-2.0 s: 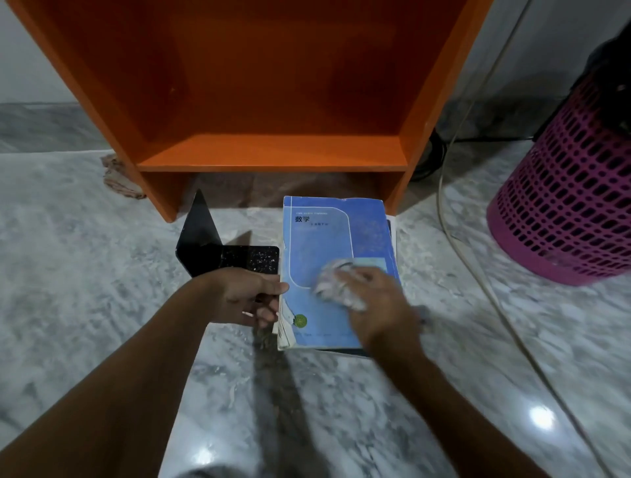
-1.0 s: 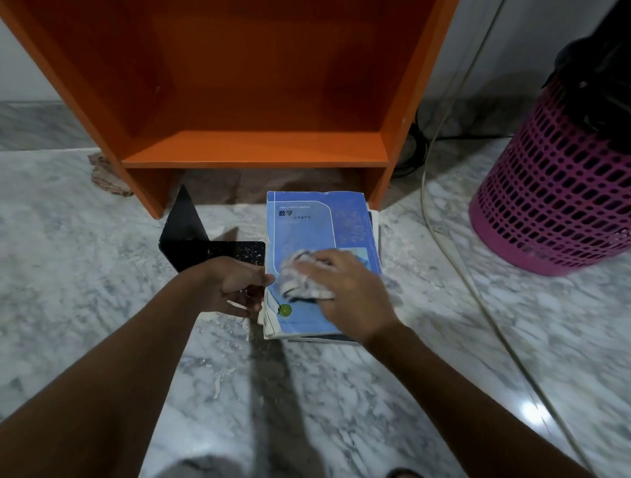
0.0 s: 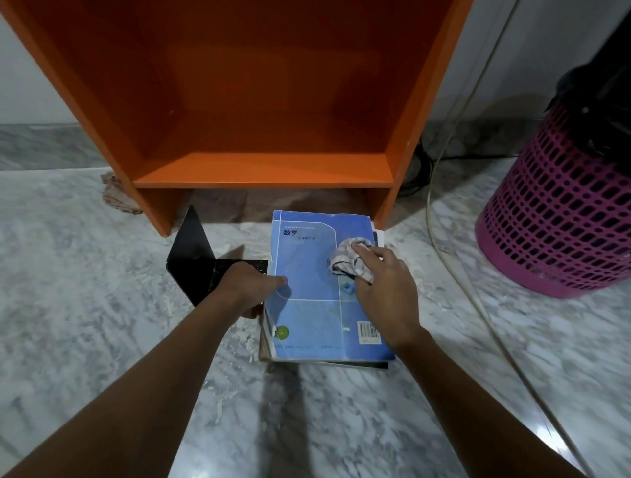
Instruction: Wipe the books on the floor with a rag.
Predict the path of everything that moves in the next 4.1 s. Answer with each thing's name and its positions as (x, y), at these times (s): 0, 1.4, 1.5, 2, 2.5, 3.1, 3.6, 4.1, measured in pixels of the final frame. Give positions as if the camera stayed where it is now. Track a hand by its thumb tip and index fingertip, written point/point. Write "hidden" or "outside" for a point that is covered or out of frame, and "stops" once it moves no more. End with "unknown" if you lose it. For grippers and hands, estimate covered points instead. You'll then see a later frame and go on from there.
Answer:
white checked rag: (351, 258) (412, 262) (421, 261) (430, 259) (269, 312) (348, 207) (365, 220) (388, 236)
blue Chinese math textbook: (327, 286) (309, 209) (340, 227) (325, 299) (327, 292) (318, 303) (324, 307) (327, 308)
left hand: (287, 281)/(272, 294) (323, 203)/(315, 206) (345, 237)/(341, 223) (341, 261)/(332, 276) (264, 291)/(264, 310) (263, 301)/(264, 317) (266, 307)/(265, 319) (268, 309)/(267, 321)
right hand: (360, 278)/(357, 245) (417, 241)/(412, 235) (426, 239)/(422, 232) (434, 242)/(432, 225) (285, 336)/(255, 295) (360, 225)/(353, 189) (380, 225)/(378, 211) (401, 251)/(400, 232)

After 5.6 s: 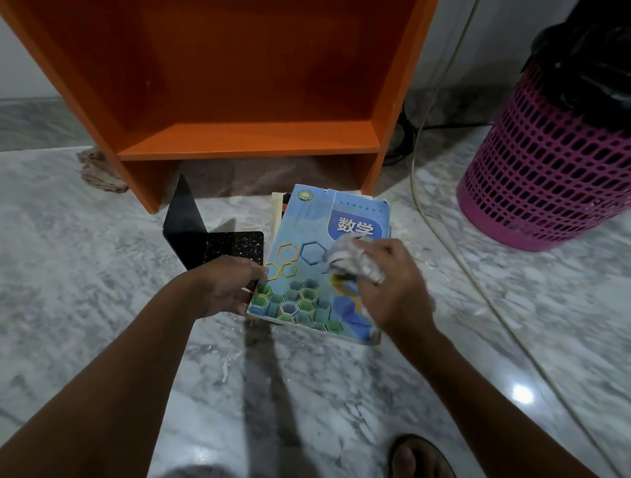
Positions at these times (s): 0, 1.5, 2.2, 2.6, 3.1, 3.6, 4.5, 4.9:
white checked rag: (353, 257) (384, 207) outside outside outside outside outside outside
blue Chinese math textbook: (323, 263) (318, 256) outside outside outside outside outside outside
left hand: (264, 271)/(269, 281) (315, 220)/(310, 225) unknown
right hand: (363, 272)/(355, 241) (390, 210)/(379, 211) unknown

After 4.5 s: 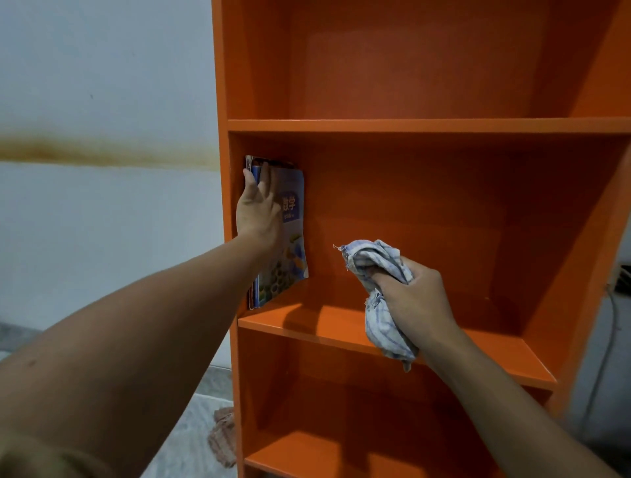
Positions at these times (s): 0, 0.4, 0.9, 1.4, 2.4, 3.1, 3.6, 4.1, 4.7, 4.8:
white checked rag: (380, 294) (378, 291) (408, 372) outside outside outside outside outside outside outside
left hand: (283, 231)/(277, 186) (285, 223)/(278, 185) (355, 302)/(350, 302) outside outside outside outside outside outside outside
right hand: (371, 271)/(360, 261) (367, 266)/(359, 259) (397, 345)/(387, 337) outside outside outside outside outside outside outside

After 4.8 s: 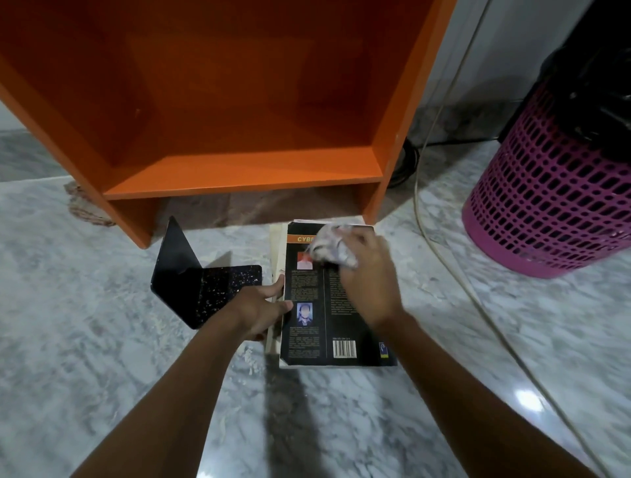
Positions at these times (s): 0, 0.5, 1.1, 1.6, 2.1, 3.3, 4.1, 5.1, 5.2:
white checked rag: (333, 246) (301, 318) (370, 299) (362, 292) (368, 278) (294, 274) (344, 227) (302, 279) (277, 321)
black Cyber Law book: (335, 294) (342, 307) (360, 330) (347, 340) (325, 344) (359, 307) (343, 295) (348, 337) (352, 332)
left hand: (290, 302)/(283, 277) (288, 306)/(289, 279) (290, 300)/(283, 279) (285, 297)/(276, 309) (266, 269)/(256, 277) (265, 296)/(263, 305) (269, 301)/(263, 309) (246, 276)/(263, 308) (241, 266)/(263, 305)
right hand: (347, 260)/(335, 224) (321, 331)/(296, 297) (388, 315)/(381, 286) (367, 298)/(367, 275) (372, 283)/(366, 269) (307, 289)/(287, 250) (357, 246)/(347, 218) (314, 296)/(294, 259) (297, 331)/(262, 299)

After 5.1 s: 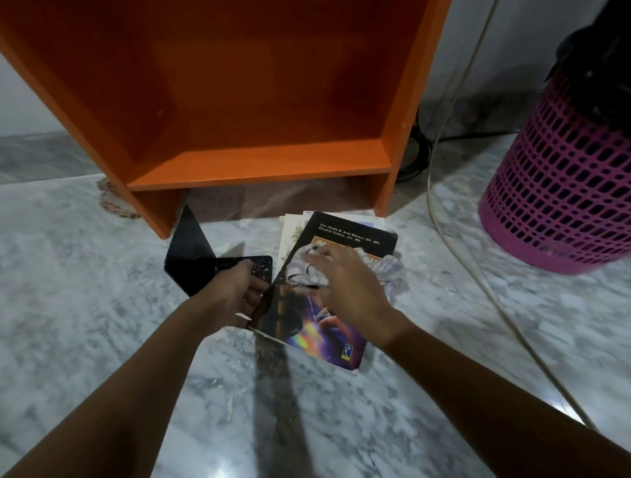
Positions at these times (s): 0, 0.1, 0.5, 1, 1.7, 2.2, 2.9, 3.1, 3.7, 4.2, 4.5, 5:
white checked rag: (308, 266) (282, 305) (299, 286) (376, 299) (373, 203) (360, 244) (359, 111) outside outside outside outside outside
black Cyber Law book: (323, 291) (329, 287) (328, 289) (324, 291) (328, 302) (326, 310) (263, 192) (233, 86) outside outside outside outside
left hand: (253, 262)/(270, 293) (249, 252)/(270, 291) (260, 258)/(272, 295) (280, 286)/(275, 302) (275, 298)/(272, 307) (310, 283)/(305, 295) (241, 101)/(246, 116) outside outside outside unknown
right hand: (319, 283)/(300, 246) (301, 316)/(267, 282) (313, 298)/(290, 260) (383, 309)/(378, 282) (383, 209)/(379, 197) (363, 256)/(366, 227) (344, 87)/(335, 49) outside unknown

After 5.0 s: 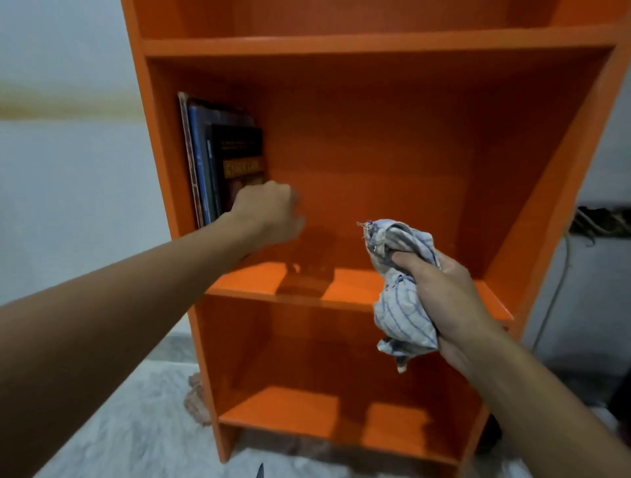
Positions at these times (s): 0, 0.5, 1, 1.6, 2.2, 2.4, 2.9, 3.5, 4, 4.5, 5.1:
white checked rag: (400, 288) outside outside outside outside outside outside outside outside outside outside
left hand: (307, 214)/(294, 211) outside outside outside outside outside outside outside outside outside outside
right hand: (391, 254)/(383, 252) outside outside outside outside outside outside outside outside outside outside

